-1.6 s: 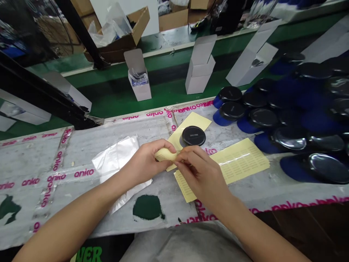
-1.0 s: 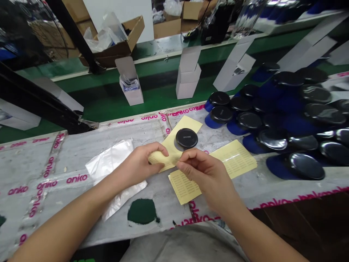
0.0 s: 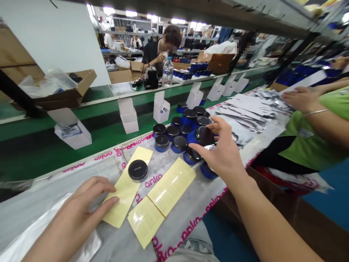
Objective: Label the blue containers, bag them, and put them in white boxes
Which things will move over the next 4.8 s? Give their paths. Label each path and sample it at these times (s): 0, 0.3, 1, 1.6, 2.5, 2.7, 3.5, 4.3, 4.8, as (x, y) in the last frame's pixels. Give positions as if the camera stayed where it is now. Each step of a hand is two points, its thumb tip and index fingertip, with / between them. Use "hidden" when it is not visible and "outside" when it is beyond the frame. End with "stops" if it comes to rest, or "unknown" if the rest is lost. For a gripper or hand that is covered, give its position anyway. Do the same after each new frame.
blue container with black lid: (202, 137) (129, 188) (116, 203) (116, 207) (115, 209) (118, 209) (109, 193) stops
clear plastic bag: hidden hidden hidden hidden hidden hidden (50, 260) (43, 248) outside
left hand: (119, 200)/(120, 193) (130, 218)/(121, 169) (117, 212)/(118, 189) (118, 214)/(119, 192) (116, 214)/(120, 192) (116, 217)/(121, 190) (37, 231)/(36, 235) (13, 218)/(16, 220) outside
right hand: (190, 145)/(205, 118) (131, 199)/(118, 171) (115, 214)/(122, 221) (118, 210)/(118, 217) (121, 207)/(126, 214) (121, 209)/(126, 202) (63, 235)/(63, 230) outside (77, 195)/(60, 193)

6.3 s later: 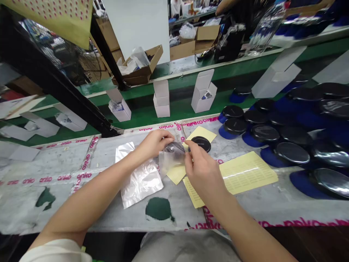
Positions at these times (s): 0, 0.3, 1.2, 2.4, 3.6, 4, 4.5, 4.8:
blue container with black lid: (174, 151) (174, 151) (163, 144) (144, 109) (148, 101) stops
clear plastic bag: (171, 159) (172, 155) (161, 144) (139, 106) (146, 99) stops
clear plastic bag: hidden hidden hidden (136, 165) (163, 154) (192, 164) (224, 178) (211, 157)
left hand: (173, 140)/(175, 145) (169, 147)/(175, 150) (165, 139)/(162, 137) (129, 148)/(127, 147) (176, 138)/(167, 142) (195, 145)/(187, 146) (200, 156)/(202, 158) (191, 140)/(190, 136)
right hand: (188, 153)/(183, 143) (190, 157)/(185, 154) (170, 146)/(165, 134) (144, 128)/(143, 120) (172, 142)/(168, 140) (208, 151)/(209, 157) (219, 152)/(222, 160) (216, 145)/(216, 148)

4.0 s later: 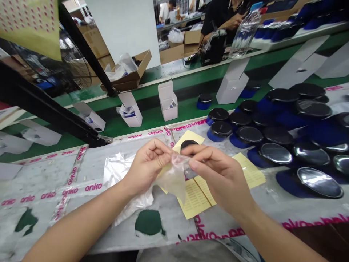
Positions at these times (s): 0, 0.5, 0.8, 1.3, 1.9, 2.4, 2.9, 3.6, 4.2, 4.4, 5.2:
blue container with black lid: (189, 147) (189, 147) (189, 147) (189, 147) (187, 145) (175, 145) (166, 148) (138, 104) (140, 115) (135, 116) (135, 116)
blue container with black lid: (204, 102) (204, 102) (204, 102) (204, 102) (204, 102) (204, 102) (204, 102) (204, 102) (204, 102) (196, 111) (168, 140)
clear plastic bag: (174, 177) (212, 187) (202, 165) (197, 157) (188, 142) (169, 143) (159, 144) (132, 102) (139, 114) (136, 114) (136, 114)
left hand: (176, 156)/(169, 157) (186, 164)/(189, 166) (178, 147)/(177, 142) (179, 142)/(182, 142) (187, 142)/(181, 133) (168, 133)/(165, 145) (167, 143)/(165, 148) (172, 163)/(167, 157) (169, 161)/(167, 158) (170, 161)/(167, 157) (167, 170)/(161, 167)
right hand: (190, 162)/(192, 167) (204, 160)/(208, 167) (202, 151)/(203, 154) (199, 144)/(200, 147) (191, 150)/(193, 131) (173, 152)/(170, 133) (175, 155)/(161, 137) (141, 105)/(146, 98) (146, 124)/(142, 111) (146, 112)/(144, 100) (161, 145)/(174, 132)

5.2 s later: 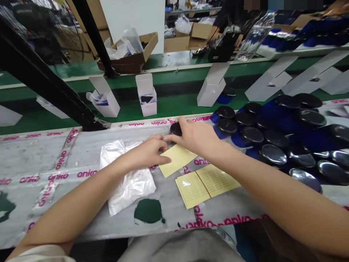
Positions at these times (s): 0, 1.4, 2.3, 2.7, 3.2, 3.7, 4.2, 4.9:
yellow label sheet: (181, 156) (192, 149) (182, 155) (192, 154) stops
blue container with black lid: (177, 130) (180, 132) (179, 132) (174, 142) (173, 144) (174, 145) (173, 144) (173, 138)
left hand: (171, 161)/(165, 157) (180, 171)/(182, 160) (173, 155)/(167, 152) (174, 151)/(176, 134) (174, 150)/(178, 135) (174, 150)/(178, 136) (162, 147)/(167, 134) (119, 145)/(120, 146)
right hand: (166, 135)/(180, 123) (185, 165)/(184, 170) (181, 139)/(177, 116) (181, 147)/(181, 139) (180, 146)/(179, 151) (180, 146)/(180, 149) (171, 147)/(171, 132) (143, 201)/(132, 187)

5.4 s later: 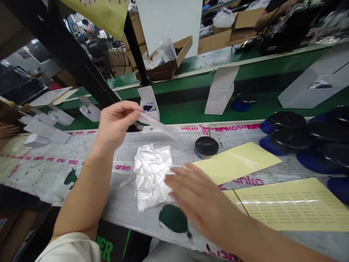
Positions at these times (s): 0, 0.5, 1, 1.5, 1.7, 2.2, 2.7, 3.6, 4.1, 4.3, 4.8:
blue container with black lid: (206, 148) (206, 148) (206, 148) (206, 148) (206, 148) (205, 146) (200, 144) (193, 88) (190, 98) stops
blue container with black lid: (244, 102) (244, 102) (244, 102) (244, 102) (244, 102) (244, 102) (244, 102) (219, 104) (213, 104) (212, 112) (204, 139)
clear plastic bag: (158, 126) (243, 176) (228, 170) (222, 173) (216, 158) (213, 145) (202, 145) (190, 82) (190, 95) stops
left hand: (144, 115)/(142, 113) (211, 149)/(205, 137) (201, 147)/(188, 138) (197, 153)/(199, 146) (193, 139)/(195, 135) (200, 152)/(199, 138) (205, 143)/(195, 134) (158, 125)/(156, 125) (162, 137)/(160, 137) (174, 150)/(174, 149) (199, 171)/(193, 166)
right hand: (183, 191)/(167, 182) (207, 153)/(203, 143) (211, 152)/(207, 145) (224, 154)/(226, 149) (222, 143)/(220, 139) (215, 152)/(212, 144) (201, 139)/(194, 130) (188, 95)/(191, 85) (208, 100)/(209, 92) (214, 121)/(201, 112) (204, 146)/(190, 131)

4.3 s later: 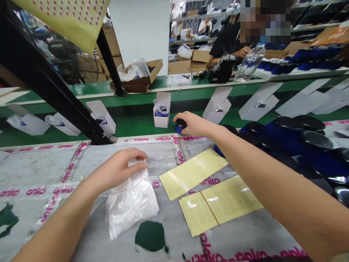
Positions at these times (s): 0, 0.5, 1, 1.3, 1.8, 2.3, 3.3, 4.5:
yellow label sheet: (194, 174) (194, 174) (201, 172) (202, 173) (201, 173) (194, 176) (199, 175) (199, 175)
blue container with black lid: (181, 125) (175, 149) (176, 152) (176, 152) (176, 152) (176, 152) (172, 166) (176, 166)
left hand: (149, 163)/(149, 161) (173, 181)/(168, 176) (183, 181)/(183, 176) (188, 195)/(186, 181) (183, 192)/(185, 181) (180, 194)/(180, 185) (176, 176)/(177, 153) (170, 177)/(177, 155)
right hand: (183, 133)/(172, 125) (175, 156)/(164, 143) (189, 190)/(187, 181) (192, 188)/(189, 188) (190, 189)/(189, 193) (189, 161)/(188, 150) (179, 167)/(178, 173) (173, 166)/(173, 157)

